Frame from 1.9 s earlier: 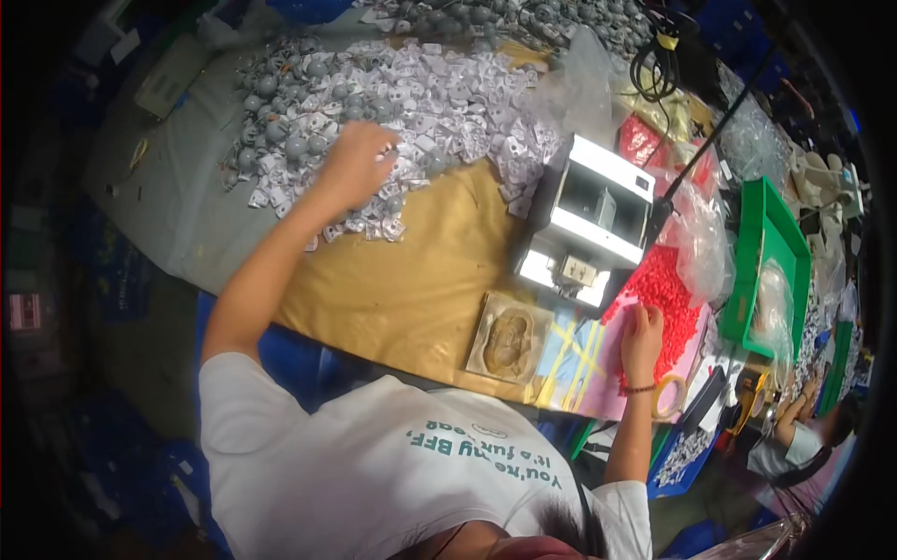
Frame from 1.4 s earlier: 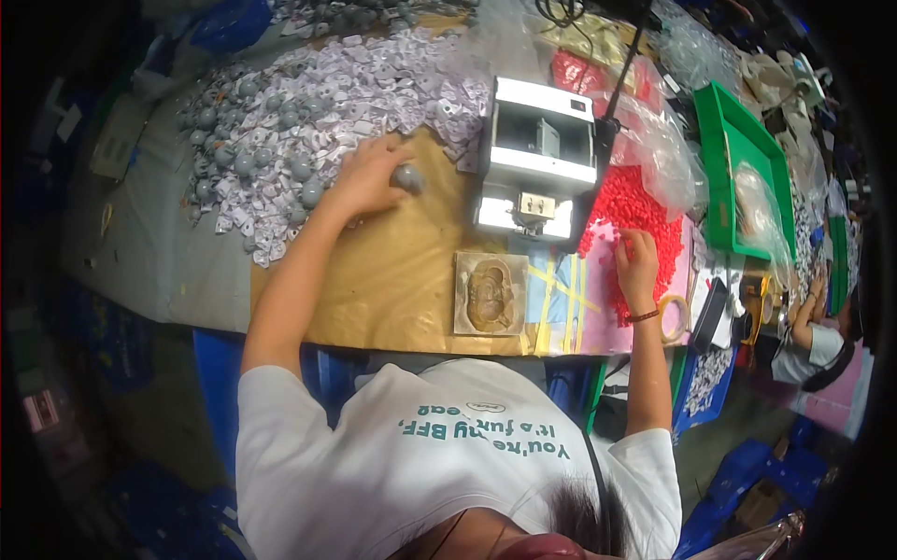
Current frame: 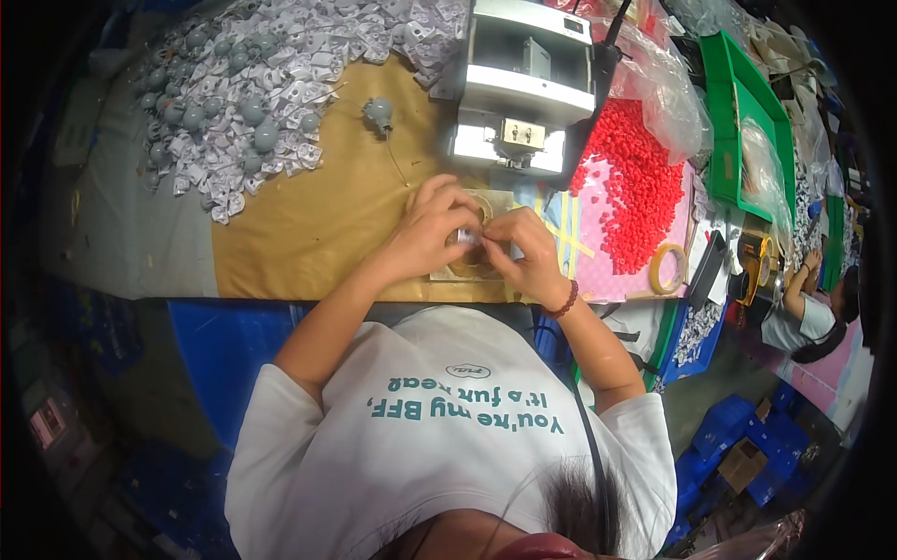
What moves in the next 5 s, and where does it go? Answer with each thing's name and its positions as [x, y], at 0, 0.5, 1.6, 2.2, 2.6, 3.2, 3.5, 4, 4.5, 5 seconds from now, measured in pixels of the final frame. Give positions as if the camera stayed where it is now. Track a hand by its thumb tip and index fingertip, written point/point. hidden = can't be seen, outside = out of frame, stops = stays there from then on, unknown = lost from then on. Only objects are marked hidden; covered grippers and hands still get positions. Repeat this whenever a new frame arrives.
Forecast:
black electric screwdriver: [593, 109] [593, 109] [593, 109] [593, 109] [593, 109] [593, 109] [593, 109] [593, 109] [663, 148] [596, 69]
gray plastic ball with cord: [377, 111] [376, 105] hidden hidden [512, 233] [480, 217] stops
left hand: [464, 246]/[472, 224] [401, 138]/[394, 108] [442, 281]/[447, 276] [441, 263]/[456, 238] [454, 261]/[468, 232] [452, 256]/[466, 234] [452, 255]/[463, 238] [467, 240]/[474, 213] stops
right hand: [485, 244]/[491, 236] [480, 243]/[474, 232] [489, 252]/[476, 235] [491, 259]/[476, 235] [509, 250]/[508, 224] [486, 233]/[489, 216] [477, 233]/[488, 214] [561, 165]/[582, 143] [644, 117]/[667, 105] [537, 62]/[562, 43]

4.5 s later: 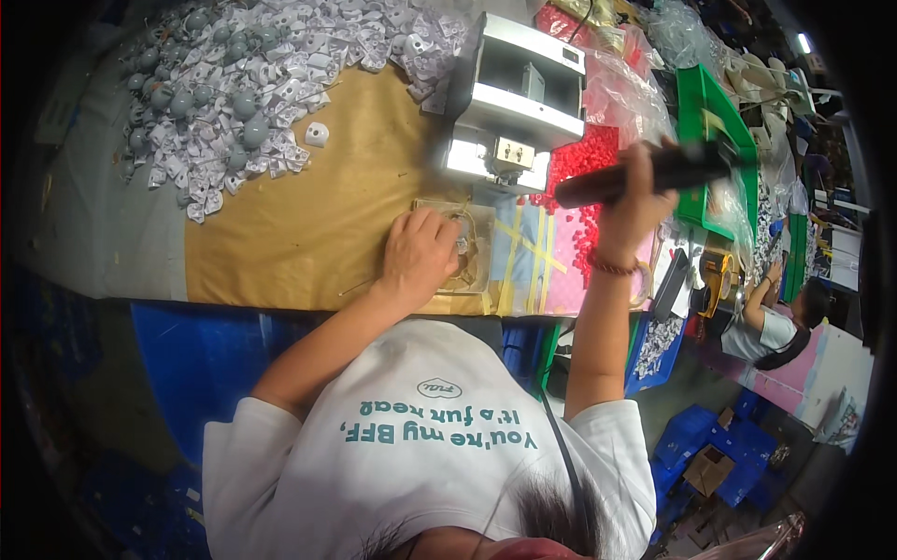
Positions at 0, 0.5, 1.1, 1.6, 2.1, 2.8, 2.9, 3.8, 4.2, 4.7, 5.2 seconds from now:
black electric screwdriver: [645, 174] [598, 101] [569, 205] [556, 251] [594, 202] [575, 139] stops
gray plastic ball with cord: [460, 227] [461, 230] [459, 232] [461, 232] [457, 229] [464, 237] [464, 237] outside hidden hidden hidden
small white plastic housing: [317, 134] [317, 134] [317, 134] [317, 134] [317, 134] [317, 134] [317, 134] [317, 134] [313, 137] [359, 154] [456, 236]
left hand: [451, 249]/[458, 226] [453, 249]/[459, 227] [454, 248]/[459, 226] [449, 249]/[457, 229] [450, 248]/[451, 221] [448, 254]/[452, 232] [448, 253]/[452, 231] outside [315, 163]/[323, 139] [352, 166]/[359, 145] [442, 250]/[458, 237]
right hand: [631, 145]/[651, 135] [548, 89]/[571, 74] [498, 200]/[542, 156] [476, 248]/[484, 211] [543, 186]/[550, 189] [475, 211]/[470, 201] [477, 203]/[468, 198] [552, 197]/[542, 193] [580, 205]/[581, 197] [584, 198]/[583, 187] [531, 224]/[527, 217]

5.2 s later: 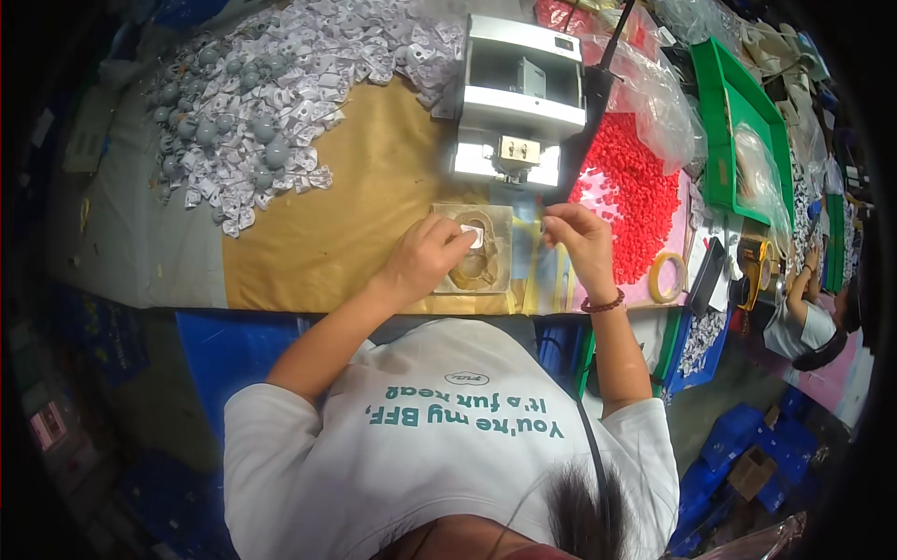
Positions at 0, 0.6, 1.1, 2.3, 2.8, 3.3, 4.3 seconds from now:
small white plastic housing: [472, 237] [478, 256] [469, 241] [464, 248] [468, 242] stops
gray plastic ball with cord: hidden hidden hidden [399, 191] [438, 274] [457, 268] [538, 230]
left hand: [461, 251]/[475, 237] [470, 267]/[478, 245] [439, 239]/[431, 204] [383, 214]/[406, 169] [448, 280]/[448, 261] [455, 292]/[465, 280] [454, 269]/[471, 245]
right hand: [548, 221]/[545, 214] [505, 240]/[509, 231] [477, 257]/[477, 248] [463, 224]/[467, 170] [489, 253]/[482, 238] [488, 267]/[474, 242] [534, 245]/[534, 226]

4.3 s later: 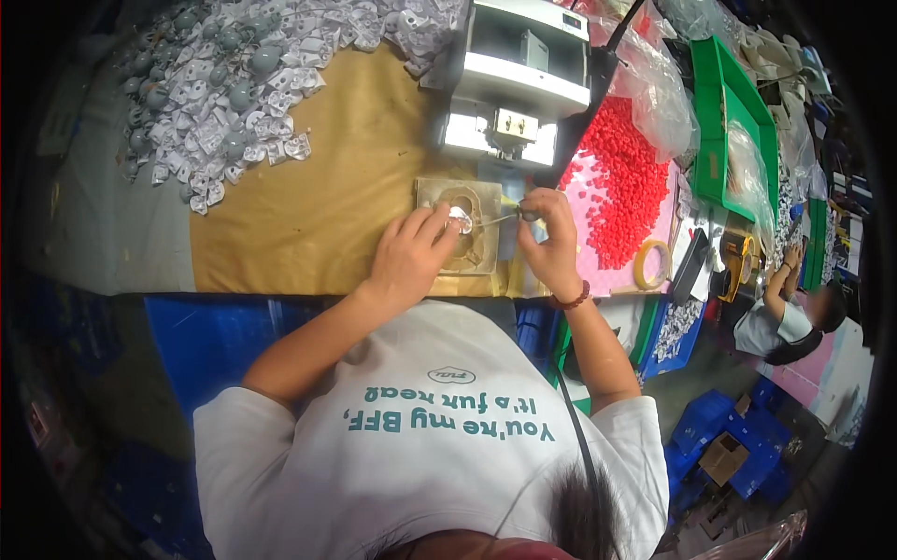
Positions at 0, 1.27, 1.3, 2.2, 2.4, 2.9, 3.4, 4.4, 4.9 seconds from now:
black electric screwdriver: [583, 112] [583, 112] [586, 110] [590, 86] [582, 165] [576, 209] [581, 226] [619, 163] [582, 114]
gray plastic ball with cord: [528, 211] [465, 208] [466, 208] [467, 210] [467, 206] [465, 208] [467, 213] [463, 206] [464, 221]
left hand: [437, 250]/[457, 225] [453, 232]/[463, 205] [453, 232]/[462, 206] [455, 231]/[461, 206] [456, 232]/[461, 206] [456, 230]/[464, 201] [456, 232]/[463, 202] [455, 229]/[454, 202] [455, 236]/[457, 212]
right hand: [523, 227]/[524, 207] [585, 125]/[604, 109] [578, 121]/[594, 106] [514, 97]/[543, 57] [498, 173]/[545, 111] [488, 209]/[547, 140] [486, 225]/[534, 164] [579, 150]/[586, 139] [476, 208]/[475, 196]

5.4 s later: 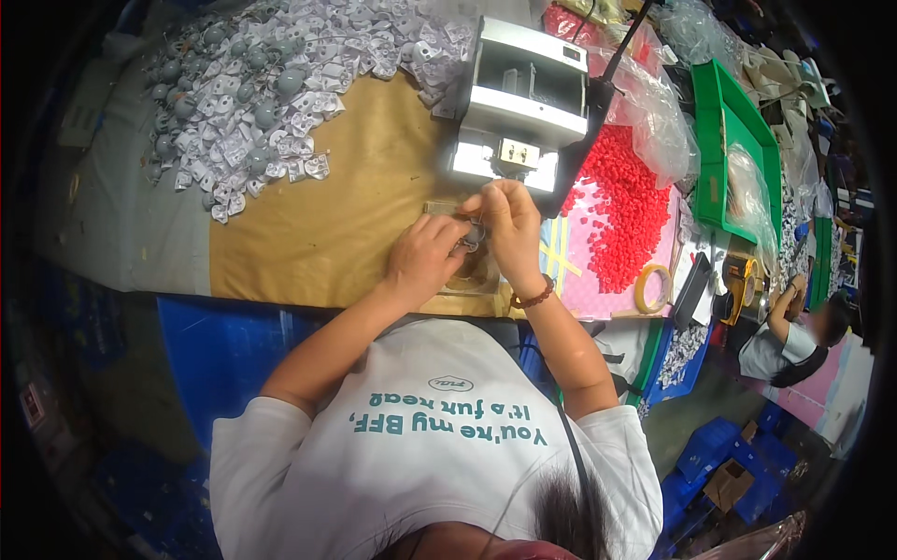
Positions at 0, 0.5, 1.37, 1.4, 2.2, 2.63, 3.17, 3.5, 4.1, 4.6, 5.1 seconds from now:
small white plastic housing: [469, 244] [376, 111] hidden hidden hidden hidden hidden hidden hidden hidden hidden
gray plastic ball with cord: [474, 234] [354, 153] hidden hidden hidden hidden hidden hidden hidden hidden hidden
gray plastic ball with cord: hidden hidden hidden hidden [290, 84] [290, 84] [282, 78] [341, 80] [414, 242] [438, 277] [458, 262]
left hand: [462, 252]/[466, 230] [357, 114]/[373, 118] [324, 83]/[320, 55] [331, 83]/[329, 57] [456, 253]/[462, 235] [457, 257]/[469, 233] [287, 91]/[285, 61] [351, 111]/[349, 57] [430, 248]/[439, 236] [436, 297]/[448, 290] [455, 256]/[458, 234]
right hand: [493, 189]/[482, 191] [569, 203]/[555, 198] [594, 211]/[593, 202] [594, 210]/[594, 202] [513, 240]/[517, 231] [469, 260]/[471, 252] [472, 268]/[465, 247] [477, 260]/[476, 244] [482, 237]/[470, 227] [476, 269]/[465, 249] [476, 267]/[467, 246]

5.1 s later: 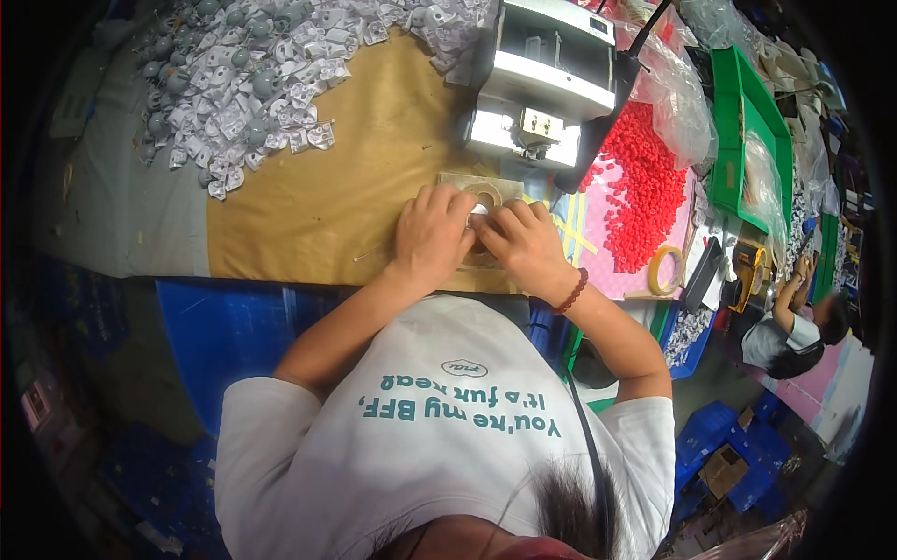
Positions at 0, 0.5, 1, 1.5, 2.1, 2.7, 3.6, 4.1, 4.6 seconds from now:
black electric screwdriver: [603, 116] [603, 116] [603, 116] [603, 116] [603, 116] [603, 116] [621, 74] [592, 178] [583, 244]
gray plastic ball with cord: [472, 237] [493, 221] [513, 205] [508, 204] [488, 207] stops
left hand: [469, 231]/[473, 208] [470, 236]/[478, 221] [472, 233]/[479, 225] [470, 236]/[476, 228] [467, 236]/[470, 232] [475, 230]/[486, 198] stops
right hand: [491, 243]/[482, 221] [508, 244]/[494, 223] [507, 223]/[510, 193] [503, 211]/[501, 191] [487, 223]/[502, 205] [591, 135]/[612, 116] [549, 82]/[581, 43] [507, 182]/[549, 129] [499, 233]/[537, 206]

